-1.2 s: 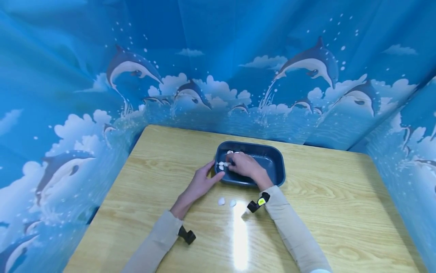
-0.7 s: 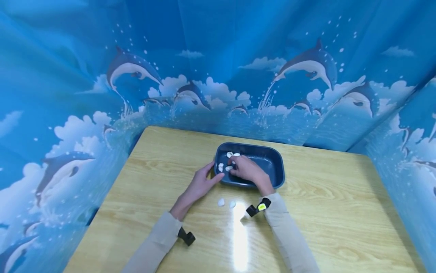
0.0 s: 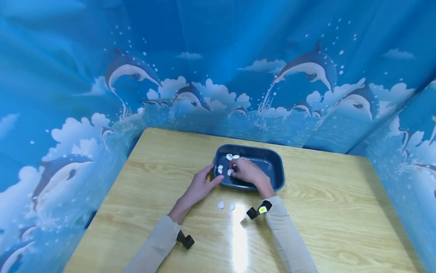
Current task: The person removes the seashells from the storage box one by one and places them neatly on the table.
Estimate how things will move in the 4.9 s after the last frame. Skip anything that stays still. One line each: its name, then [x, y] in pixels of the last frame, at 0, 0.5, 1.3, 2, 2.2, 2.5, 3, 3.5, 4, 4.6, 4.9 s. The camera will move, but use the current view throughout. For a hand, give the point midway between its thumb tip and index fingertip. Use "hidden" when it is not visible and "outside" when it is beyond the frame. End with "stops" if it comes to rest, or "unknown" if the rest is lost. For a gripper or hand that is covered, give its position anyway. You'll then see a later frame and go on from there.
small white seashell: [230, 172] [231, 172] [233, 174] [239, 176] [239, 177] [240, 177] [243, 176] [245, 181] [245, 190] [242, 209] [241, 210]
right hand: [229, 171] [230, 171] [232, 174] [237, 178] [238, 179] [239, 178] [243, 177] [245, 183] [246, 192] [244, 211] [241, 212]

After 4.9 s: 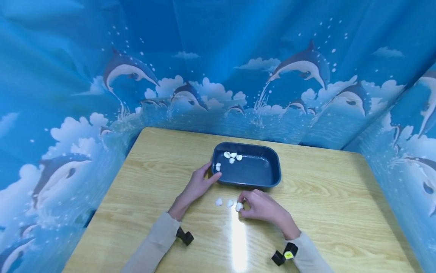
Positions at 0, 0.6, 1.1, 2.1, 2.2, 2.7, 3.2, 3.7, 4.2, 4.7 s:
small white seashell: [232, 161] [232, 161] [232, 161] [232, 161] [232, 161] [232, 161] [231, 161] [231, 165] [234, 172] [246, 175]
right hand: [239, 208] [239, 205] [239, 201] [242, 175] [242, 173] [236, 162] [232, 160] [231, 164] [235, 172] [246, 174]

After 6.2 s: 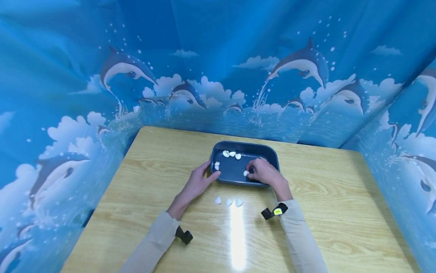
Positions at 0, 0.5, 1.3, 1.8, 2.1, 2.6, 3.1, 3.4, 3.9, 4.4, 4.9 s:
small white seashell: [246, 173] [246, 172] [250, 171] [250, 178] [249, 186] [246, 200] [248, 204] stops
right hand: [245, 174] [245, 173] [251, 172] [251, 180] [249, 189] [248, 202] [249, 206] [248, 206] [248, 206] [244, 202] [243, 183]

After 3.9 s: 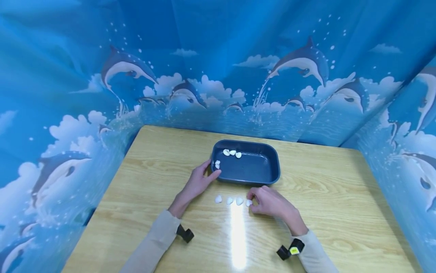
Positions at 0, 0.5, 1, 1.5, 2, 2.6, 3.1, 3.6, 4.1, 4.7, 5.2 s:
small white seashell: [238, 155] [238, 155] [238, 155] [238, 155] [238, 155] [238, 155] [238, 154] [238, 155] [239, 159] [240, 163] [239, 164]
right hand: [249, 204] [244, 200] [244, 181] [243, 166] [240, 157] [236, 157] [237, 156] [237, 156] [239, 160] [244, 166] [239, 164]

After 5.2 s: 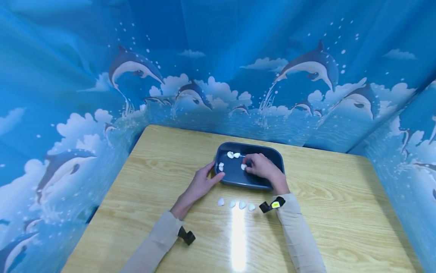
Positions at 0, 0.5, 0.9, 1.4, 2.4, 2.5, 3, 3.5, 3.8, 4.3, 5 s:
small white seashell: [243, 167] [243, 168] [243, 167] [244, 168] [244, 169] [244, 169] [243, 168] [241, 167] [241, 171] [235, 179] [225, 200]
right hand: [243, 167] [243, 167] [243, 167] [244, 168] [244, 170] [244, 170] [244, 169] [242, 169] [242, 173] [236, 181] [226, 201]

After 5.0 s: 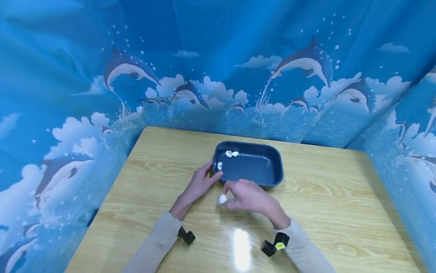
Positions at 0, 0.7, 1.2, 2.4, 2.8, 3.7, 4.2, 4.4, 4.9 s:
small white seashell: [223, 199] [218, 214] stops
right hand: [224, 200] [219, 215] [219, 217] [222, 203] [234, 183] [239, 163] [237, 159] [236, 157] [235, 156]

